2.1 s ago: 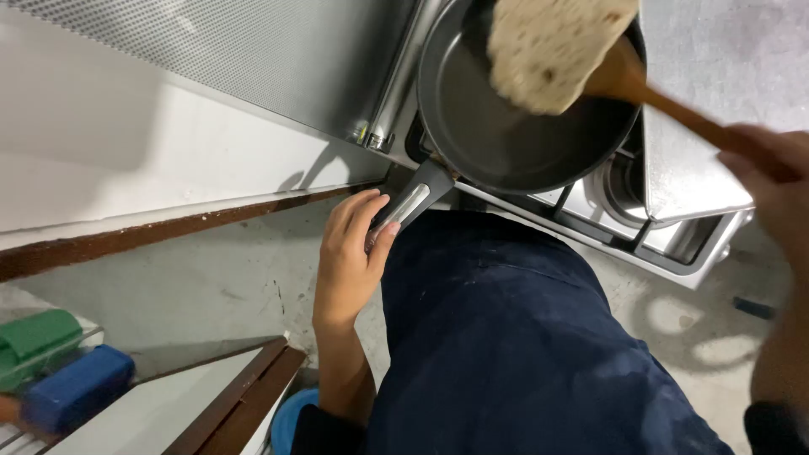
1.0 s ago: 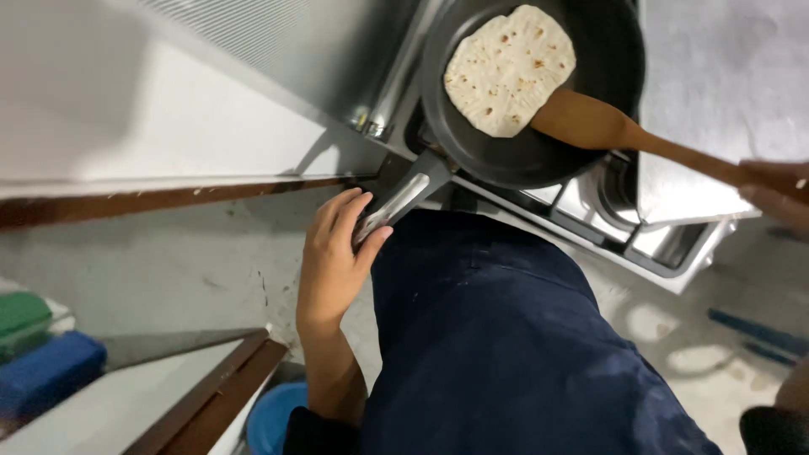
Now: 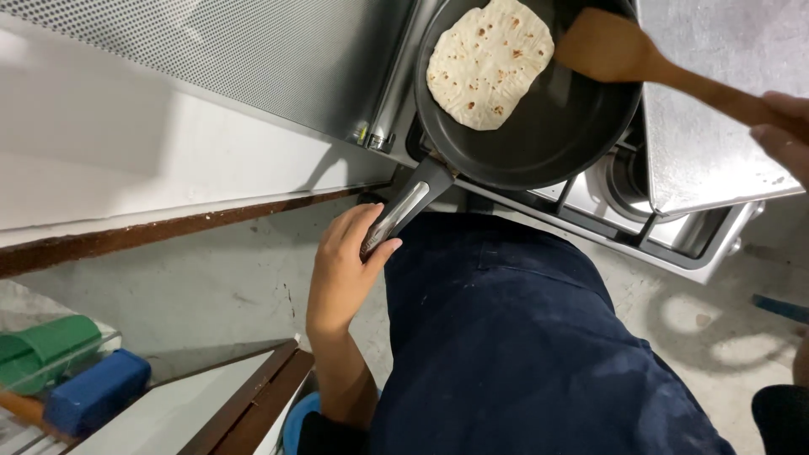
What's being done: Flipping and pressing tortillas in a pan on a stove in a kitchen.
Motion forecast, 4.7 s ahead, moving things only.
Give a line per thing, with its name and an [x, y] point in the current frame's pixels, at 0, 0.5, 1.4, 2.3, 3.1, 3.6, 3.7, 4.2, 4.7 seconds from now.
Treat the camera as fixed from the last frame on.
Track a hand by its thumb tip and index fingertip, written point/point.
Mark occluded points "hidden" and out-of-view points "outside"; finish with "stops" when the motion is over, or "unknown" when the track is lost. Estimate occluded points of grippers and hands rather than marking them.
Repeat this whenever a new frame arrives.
wooden spatula: [670, 75] [616, 110] [661, 77] [576, 120] [657, 94] [575, 145] [578, 147] [589, 162] [727, 150]
browned spotted tortilla: [489, 64] [473, 66] [490, 76] [479, 83] [515, 91] stops
left hand: [398, 241]/[378, 205] [399, 239]/[378, 202] [402, 241]/[381, 205] [423, 225]/[411, 193] [366, 242]/[354, 219] [370, 257]/[346, 232] [365, 264]/[343, 240] [391, 314]/[376, 292] [526, 380]/[508, 354]
right hand: [757, 137]/[764, 110] [707, 153]/[707, 133] [741, 140]/[747, 114] [652, 157]/[649, 131] [729, 193]/[743, 164] [659, 206]/[657, 175] [661, 204]/[659, 174] [662, 225]/[663, 206] [778, 230]/[784, 204]

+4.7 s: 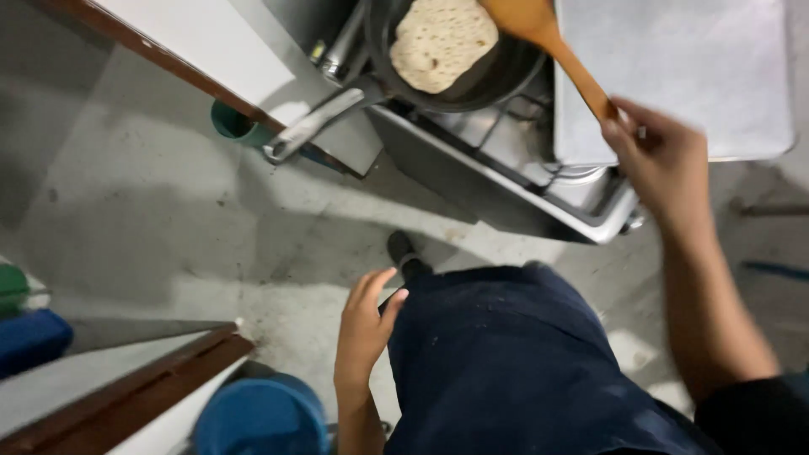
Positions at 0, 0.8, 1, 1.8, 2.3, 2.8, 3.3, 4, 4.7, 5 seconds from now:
wooden spatula: [560, 53] [792, 217] [753, 219] [702, 225] [664, 213] [657, 234] [663, 234] [663, 218] [668, 217] [672, 216]
left hand: [404, 291]/[392, 270] outside outside [742, 227]/[747, 224] [687, 201]/[698, 197] [678, 221]/[688, 216] [684, 219]/[695, 212] [686, 205]/[698, 199] [691, 204]/[705, 197] [694, 202]/[708, 195]
right hand: [609, 126]/[616, 106] outside outside [676, 89]/[669, 67] [708, 0]/[687, 3] outside outside outside outside outside

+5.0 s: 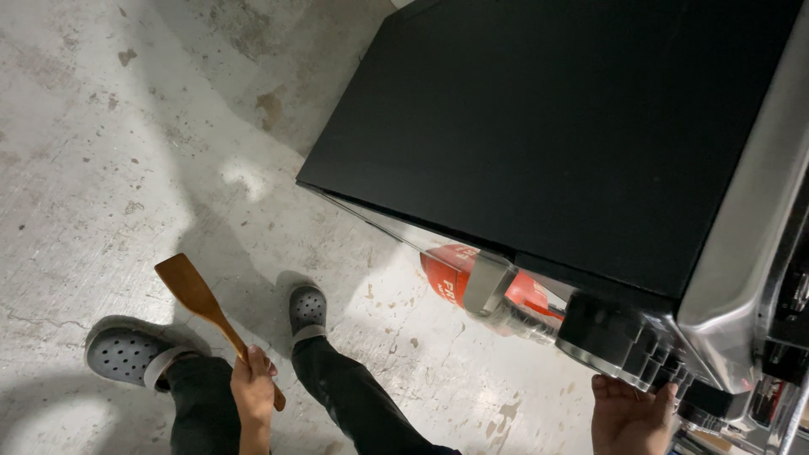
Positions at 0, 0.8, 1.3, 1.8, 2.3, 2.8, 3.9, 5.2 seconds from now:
wooden spatula: [224, 325] [225, 326] [229, 316] [196, 266] outside hidden hidden hidden
left hand: [252, 346]/[267, 358] [252, 345]/[267, 357] [257, 337]/[270, 349] [226, 297]/[240, 311] outside/[123, 39] unknown
right hand: [679, 389]/[650, 360] [669, 378]/[642, 351] [674, 384]/[645, 356] [556, 415]/[541, 402] [309, 97]/[318, 89] unknown

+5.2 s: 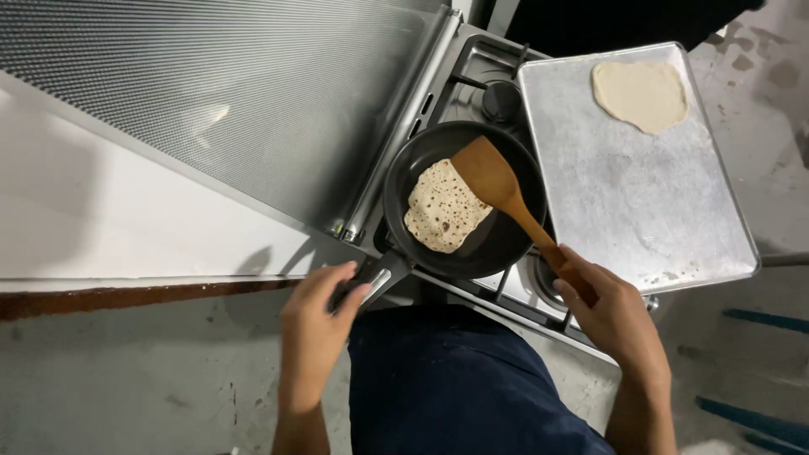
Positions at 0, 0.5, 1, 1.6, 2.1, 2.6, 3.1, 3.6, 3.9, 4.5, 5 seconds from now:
wooden spatula: [521, 215] [510, 208] [517, 206] [523, 217] [524, 217] [511, 212] [521, 214] [527, 215] [520, 229] [547, 250] [528, 242]
right hand: [560, 286]/[566, 248] [553, 280]/[555, 242] [568, 264]/[571, 230] [570, 274]/[571, 237] [568, 274]/[570, 236] [561, 275]/[564, 237] [566, 281]/[571, 242] [571, 276]/[576, 238] [578, 273]/[575, 241] [596, 305]/[586, 276] [581, 294]/[576, 262]

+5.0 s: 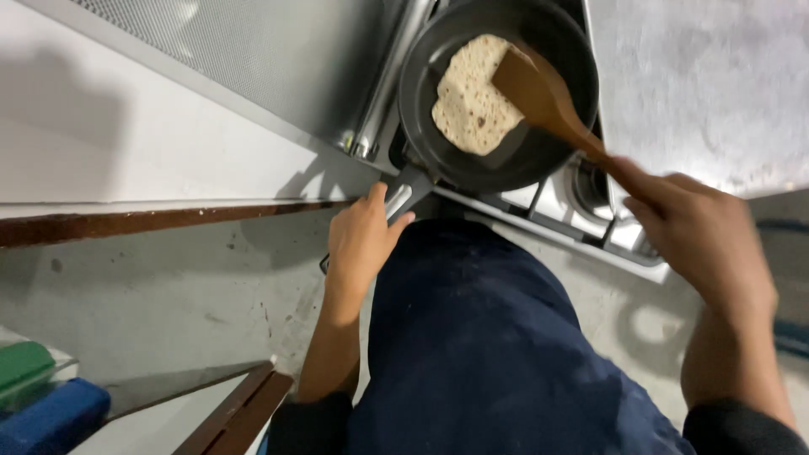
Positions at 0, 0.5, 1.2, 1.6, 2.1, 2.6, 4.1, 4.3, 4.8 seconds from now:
wooden spatula: [582, 138] [554, 129] [550, 122] [597, 180] [541, 162] [598, 114] [572, 178] [618, 145] [525, 159]
browned spotted tortilla: [479, 95] [474, 100] [498, 105] [498, 129] [488, 136] [509, 105] [485, 121] [517, 111] [474, 130]
right hand: [638, 196]/[637, 160] [597, 181]/[590, 154] [620, 178]/[601, 156] [687, 242]/[644, 202] [635, 211]/[595, 181] [653, 155]/[630, 133] [660, 240]/[621, 198] [698, 207]/[677, 175] [623, 202]/[580, 178]

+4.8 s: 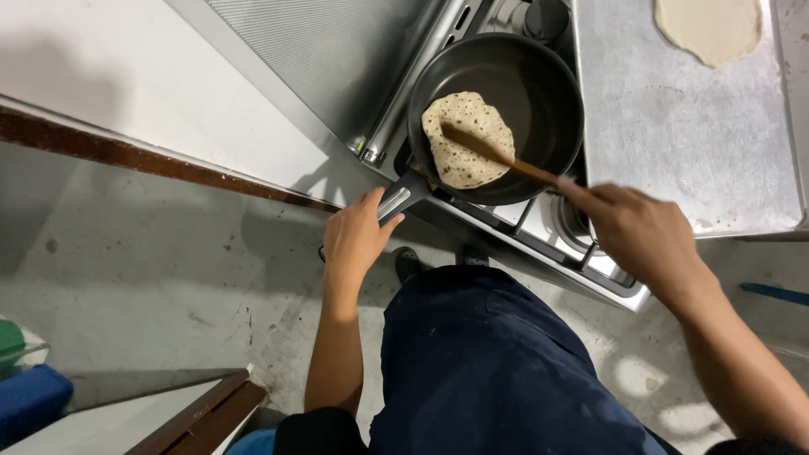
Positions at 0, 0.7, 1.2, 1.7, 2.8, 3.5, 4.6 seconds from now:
wooden spatula: [512, 163] [545, 130] [519, 190] [548, 123] [543, 112] [586, 152] [553, 118]
browned spotted tortilla: [468, 139] [473, 117] [479, 142] [484, 117] [477, 116] [498, 117] [490, 109]
right hand: [601, 202]/[562, 180] [605, 171]/[584, 147] [615, 237]/[571, 200] [613, 166]/[585, 138] [604, 156]/[579, 136] [657, 204]/[633, 176] [609, 155]/[587, 136]

